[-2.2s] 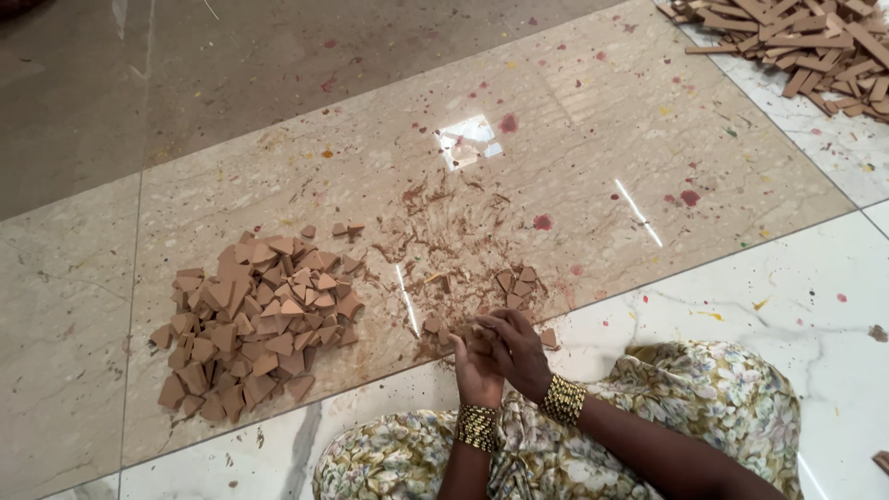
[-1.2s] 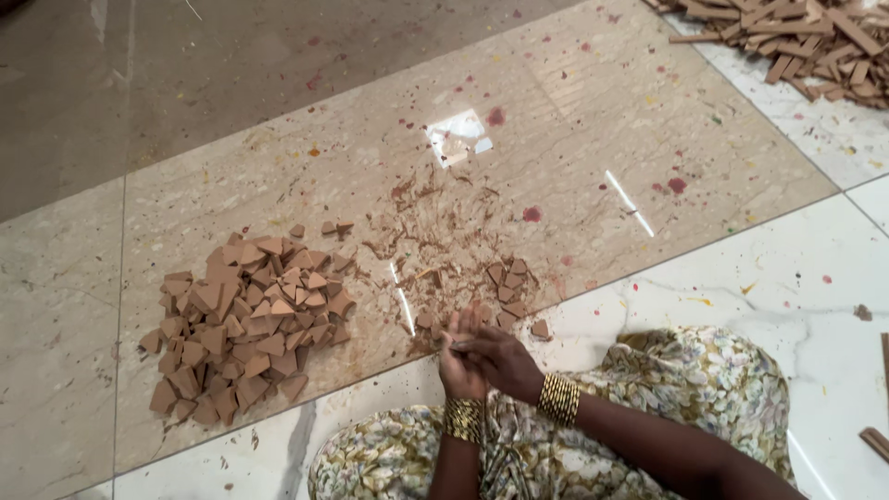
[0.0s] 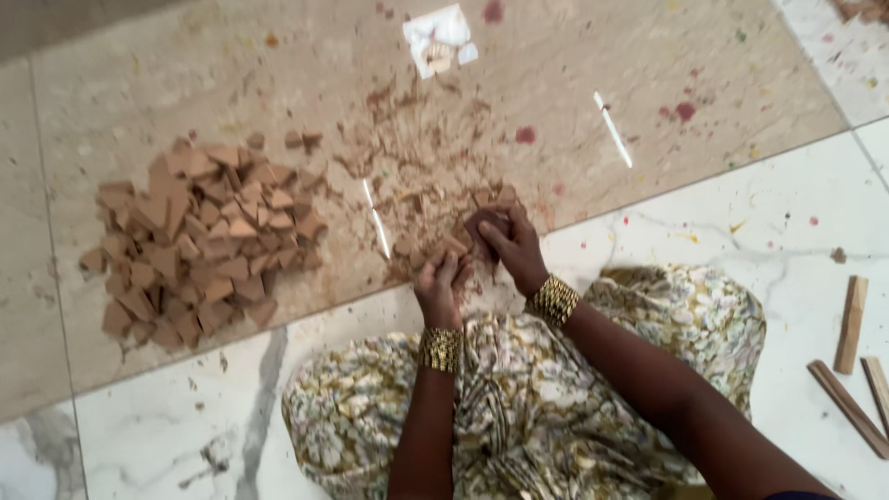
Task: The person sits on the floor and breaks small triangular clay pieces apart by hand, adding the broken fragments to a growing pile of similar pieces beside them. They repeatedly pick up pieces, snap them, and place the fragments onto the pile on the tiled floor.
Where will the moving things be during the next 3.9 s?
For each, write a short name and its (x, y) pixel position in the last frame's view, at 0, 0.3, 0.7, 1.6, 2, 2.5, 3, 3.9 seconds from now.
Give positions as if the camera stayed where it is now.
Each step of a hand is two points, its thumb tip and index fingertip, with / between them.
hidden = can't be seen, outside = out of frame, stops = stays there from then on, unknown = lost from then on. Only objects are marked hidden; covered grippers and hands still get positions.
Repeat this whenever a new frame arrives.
dark maroon sandpaper piece: (485, 224) (471, 248) (470, 261) (487, 238) (354, 212) (419, 225) (435, 234) (464, 251)
small brown triangular piece: (457, 249) (453, 267) (452, 271) (468, 250) (318, 226) hidden hidden hidden
left hand: (449, 258)/(450, 249) (450, 259)/(458, 252) (446, 261)/(451, 249) (479, 255)/(474, 248) (343, 243)/(310, 248) (405, 244)/(404, 230) (432, 243)/(441, 236) (438, 259)/(465, 244)
right hand: (484, 228)/(486, 215) (463, 251)/(462, 238) (462, 263)/(462, 256) (480, 240)/(481, 239) (354, 215)/(350, 203) (411, 217)/(403, 212) (494, 208)/(489, 197) (463, 255)/(469, 238)

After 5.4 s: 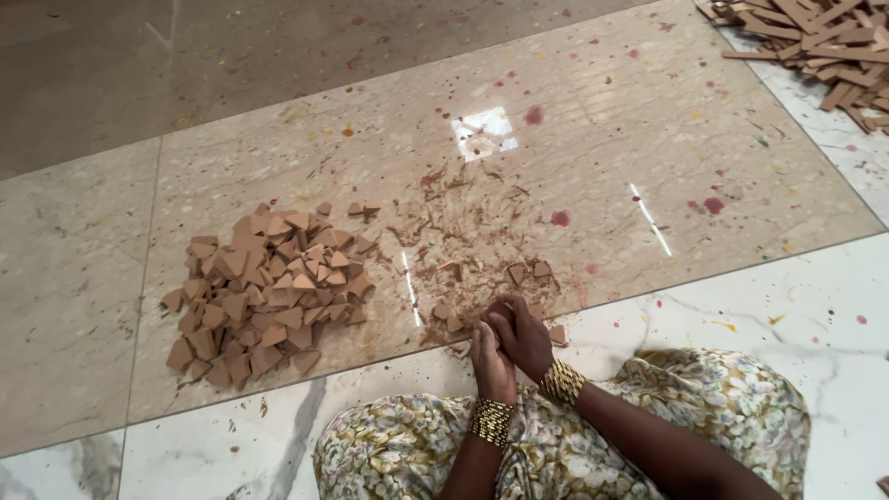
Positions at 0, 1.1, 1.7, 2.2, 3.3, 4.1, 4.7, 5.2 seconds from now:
dark maroon sandpaper piece: (497, 311) (494, 315) (496, 311) (498, 320) (498, 314) (491, 323) (487, 332) (497, 312)
right hand: (491, 320)/(500, 301) (488, 323)/(493, 309) (488, 320)/(498, 304) (495, 324)/(499, 307) (500, 322)/(504, 299) (491, 322)/(497, 317) (482, 336)/(495, 326) (492, 316)/(503, 311)

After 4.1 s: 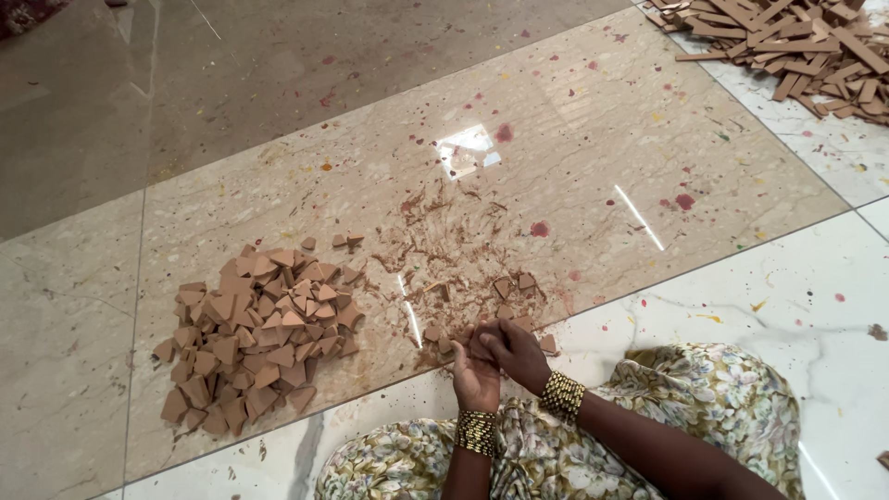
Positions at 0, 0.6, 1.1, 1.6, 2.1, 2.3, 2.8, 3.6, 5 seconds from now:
dark maroon sandpaper piece: (485, 339) (481, 349) (489, 327) (481, 338) (475, 335) (468, 359) (489, 323) (390, 324) (486, 336)
small brown triangular piece: hidden hidden hidden hidden hidden hidden (475, 351) (353, 316) hidden
left hand: (453, 344)/(472, 327) (455, 340)/(480, 320) (460, 338)/(477, 320) (457, 340)/(480, 329) (450, 340)/(479, 321) (440, 343)/(464, 318) (451, 336)/(474, 313) (351, 369)/(368, 325) (464, 333)/(492, 322)
right hand: (485, 338)/(490, 332) (477, 353)/(489, 341) (485, 332)/(496, 326) (484, 347)/(479, 334) (479, 360)/(476, 337) (478, 384)/(466, 355) (490, 325)/(479, 306) (382, 322)/(377, 298) (487, 353)/(477, 329)

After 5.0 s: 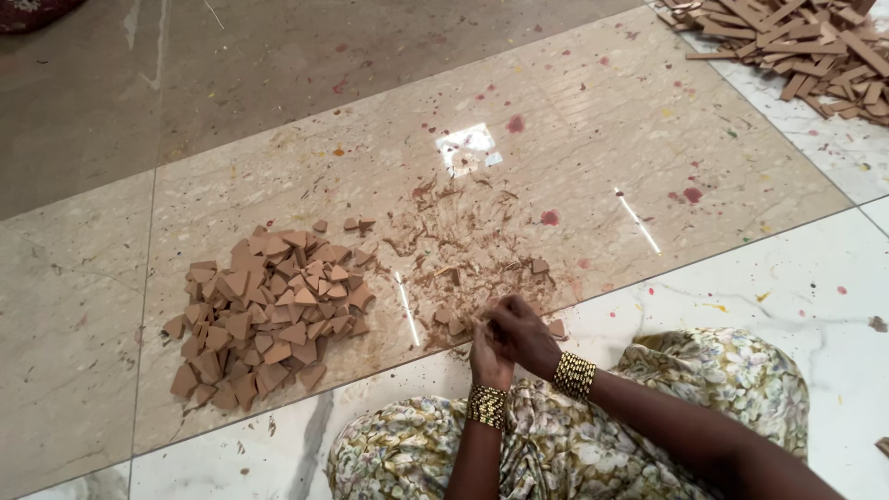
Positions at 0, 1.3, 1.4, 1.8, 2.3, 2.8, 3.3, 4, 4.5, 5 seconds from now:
dark maroon sandpaper piece: (495, 321) hidden hidden (486, 319) (493, 312) (500, 304) (494, 309) (485, 313) (511, 296) (396, 273)
left hand: (471, 320)/(499, 310) (454, 333)/(481, 311) (453, 335)/(480, 313) (441, 321)/(468, 306) (475, 319)/(492, 308) (487, 324)/(482, 321) (494, 325)/(489, 317) (475, 323)/(483, 318) (490, 320)/(494, 318) (396, 317)/(373, 306)
right hand: (495, 338)/(486, 313) (483, 348)/(473, 329) (481, 350)/(472, 335) (499, 330)/(489, 311) (492, 337)/(494, 325) (503, 310)/(501, 277) (494, 307)/(500, 300) (488, 318)/(488, 303) (505, 299)/(509, 290) (390, 280)/(387, 264)

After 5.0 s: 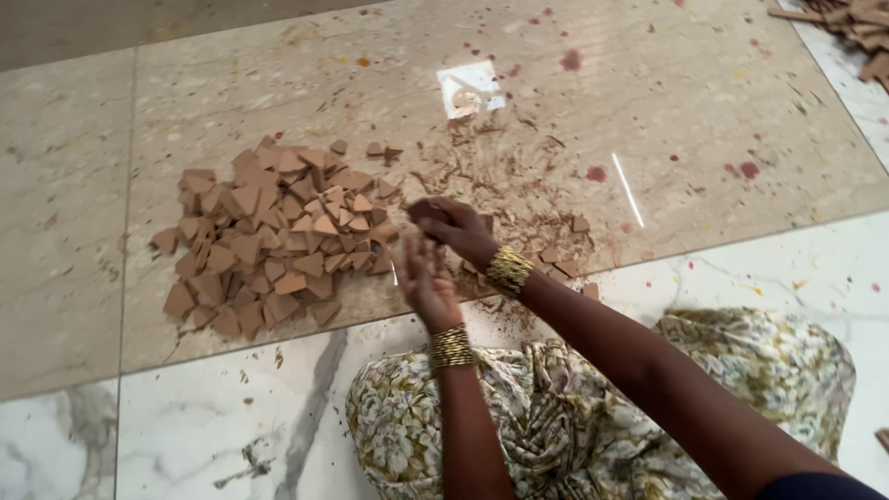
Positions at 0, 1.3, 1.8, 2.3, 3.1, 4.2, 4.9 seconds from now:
dark maroon sandpaper piece: (424, 212) (553, 250) (539, 251) (531, 262) (511, 281) (515, 278) (387, 233)
small brown triangular piece: hidden (523, 269) (510, 272) (507, 282) hidden hidden hidden
left hand: (418, 259)/(391, 245) (526, 277)/(535, 274) (509, 277)/(509, 268) (508, 276)/(517, 266) (488, 283)/(505, 276) (485, 277)/(512, 270) (351, 297)/(382, 270)
right hand: (418, 219)/(415, 201) (556, 263)/(554, 225) (531, 256)/(535, 243) (531, 264)/(527, 254) (510, 280)/(520, 274) (516, 292)/(518, 271) (396, 226)/(399, 226)

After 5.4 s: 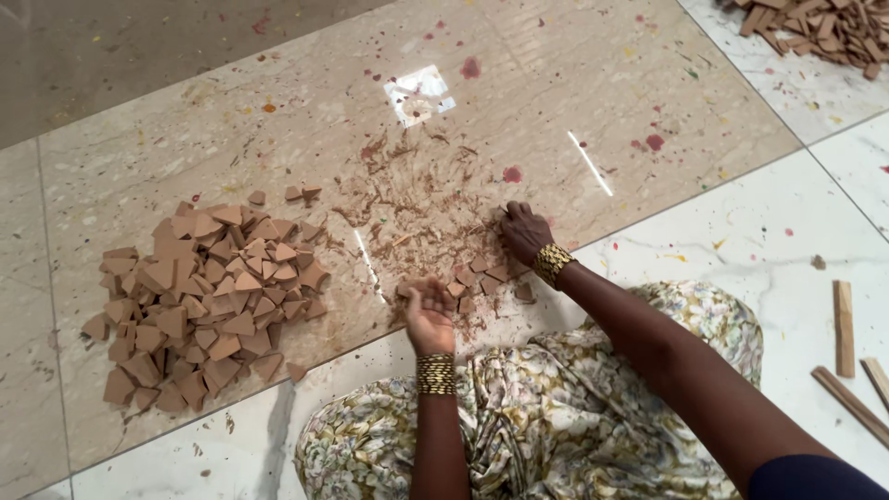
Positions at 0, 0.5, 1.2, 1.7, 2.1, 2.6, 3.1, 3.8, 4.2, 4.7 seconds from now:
dark maroon sandpaper piece: (389, 275) (453, 273) (464, 271) (459, 278) (449, 284) (476, 256) stops
small brown triangular piece: (501, 214) (482, 248) (457, 295) (457, 288) (458, 283) (458, 277) (451, 281) stops
left hand: (411, 290)/(423, 283) (426, 285)/(451, 275) (423, 290)/(445, 268) (435, 290)/(453, 270) (422, 287)/(447, 264) (459, 284)/(449, 267) (448, 289)/(445, 269) (464, 284)/(455, 270) stops
right hand: (496, 228)/(502, 222) (457, 296)/(453, 276) (468, 273)/(473, 262) (461, 278)/(463, 264) (454, 295)/(459, 274) (472, 259)/(471, 250) (467, 258)/(467, 251) (473, 258)/(475, 247) (465, 273)/(467, 247) (468, 262)/(467, 248)

